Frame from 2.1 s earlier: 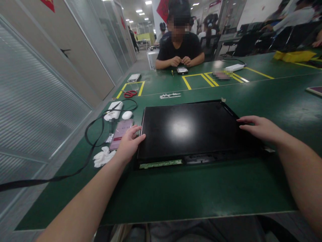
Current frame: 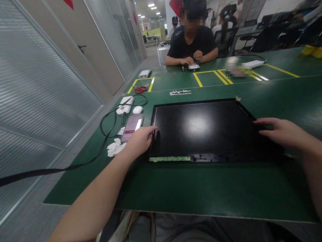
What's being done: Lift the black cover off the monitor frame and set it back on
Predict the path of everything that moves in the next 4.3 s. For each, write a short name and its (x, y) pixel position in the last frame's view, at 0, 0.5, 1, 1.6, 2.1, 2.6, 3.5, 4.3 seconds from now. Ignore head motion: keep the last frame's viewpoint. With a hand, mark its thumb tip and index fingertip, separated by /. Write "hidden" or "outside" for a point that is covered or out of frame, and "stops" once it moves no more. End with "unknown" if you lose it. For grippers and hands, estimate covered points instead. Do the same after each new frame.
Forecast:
left hand: (152, 136)/(159, 130) (151, 137)/(158, 129) (150, 134)/(156, 128) (150, 135)/(157, 130) (150, 135)/(158, 131) (149, 136)/(158, 132) (147, 136)/(155, 129) (151, 129)/(148, 122)
right hand: (260, 131)/(252, 126) (265, 133)/(252, 125) (264, 131)/(251, 125) (259, 129)/(250, 125) (256, 128)/(250, 125) (252, 129)/(249, 126) (257, 128)/(250, 125) (257, 128)/(250, 125)

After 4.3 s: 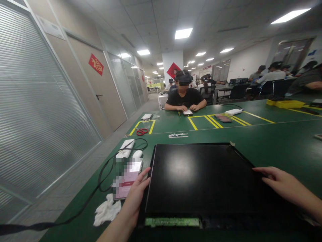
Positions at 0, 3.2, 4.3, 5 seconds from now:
black flat cover panel: (202, 176) (297, 150) (285, 151) (252, 161)
left hand: (152, 179)/(149, 168) (166, 199)/(172, 194) (167, 200)/(173, 196) (155, 176)/(153, 166)
right hand: (262, 176)/(253, 171) outside (304, 170)/(307, 164) unknown

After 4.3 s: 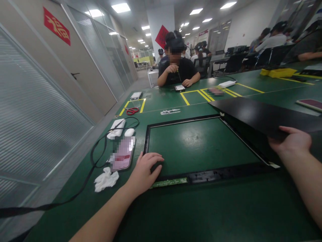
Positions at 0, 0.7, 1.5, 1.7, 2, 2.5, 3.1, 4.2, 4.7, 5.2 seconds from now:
black flat cover panel: (267, 117) (236, 128) (190, 144) (187, 144) (188, 146) (191, 147) (192, 146) stops
left hand: (159, 167)/(165, 163) (145, 149)/(144, 141) (132, 148)/(138, 134) (137, 152)/(139, 133) (140, 153)/(141, 135) (147, 154)/(145, 137) (148, 153)/(145, 138) (152, 153)/(151, 142) stops

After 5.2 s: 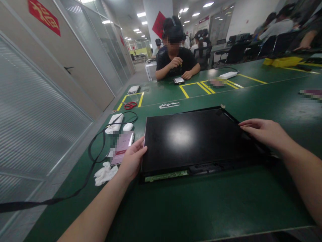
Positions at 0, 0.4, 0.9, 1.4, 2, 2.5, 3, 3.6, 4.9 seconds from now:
left hand: (151, 149)/(148, 136) (150, 148)/(147, 137) (150, 148)/(148, 137) (150, 148)/(146, 138) (150, 150)/(148, 143) (151, 151)/(150, 144) (149, 151)/(150, 144) (150, 153)/(150, 140) (147, 151)/(151, 144)
right hand: (243, 128)/(240, 128) (245, 127)/(240, 123) (242, 131)/(238, 128) (248, 132)/(239, 127) (247, 133)/(238, 128) (247, 133)/(238, 128) (248, 134)/(239, 128) stops

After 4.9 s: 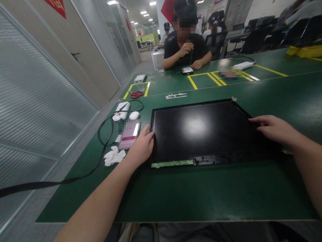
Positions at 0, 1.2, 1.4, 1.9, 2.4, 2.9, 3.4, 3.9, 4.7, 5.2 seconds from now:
left hand: (153, 139)/(157, 132) (171, 173)/(173, 144) (171, 172)/(173, 145) (171, 174)/(173, 146) (164, 157)/(167, 143) (164, 158)/(171, 151) (164, 158)/(170, 151) (166, 156)/(170, 149) (147, 126)/(158, 134) (139, 125)/(155, 129)

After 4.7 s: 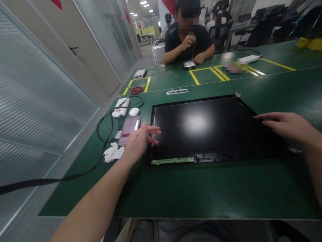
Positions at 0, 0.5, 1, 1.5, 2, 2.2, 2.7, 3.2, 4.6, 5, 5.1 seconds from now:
left hand: (147, 122)/(158, 131) (139, 121)/(155, 125) (151, 128)/(152, 123) (151, 138)/(153, 124) (152, 131)/(145, 119) (153, 131)/(148, 123) (156, 129)/(150, 122) (164, 134)/(159, 126) (162, 131)/(161, 128) (161, 131)/(160, 124) (161, 131)/(159, 125)
right hand: (262, 121)/(256, 120) (263, 121)/(255, 120) (261, 122)/(255, 120) (261, 122)/(254, 120) (260, 122)/(254, 120) (258, 123)/(254, 121) (260, 122)/(255, 115) (259, 113)/(256, 110) (248, 115)/(246, 113) (250, 112)/(248, 113) (251, 113)/(249, 113)

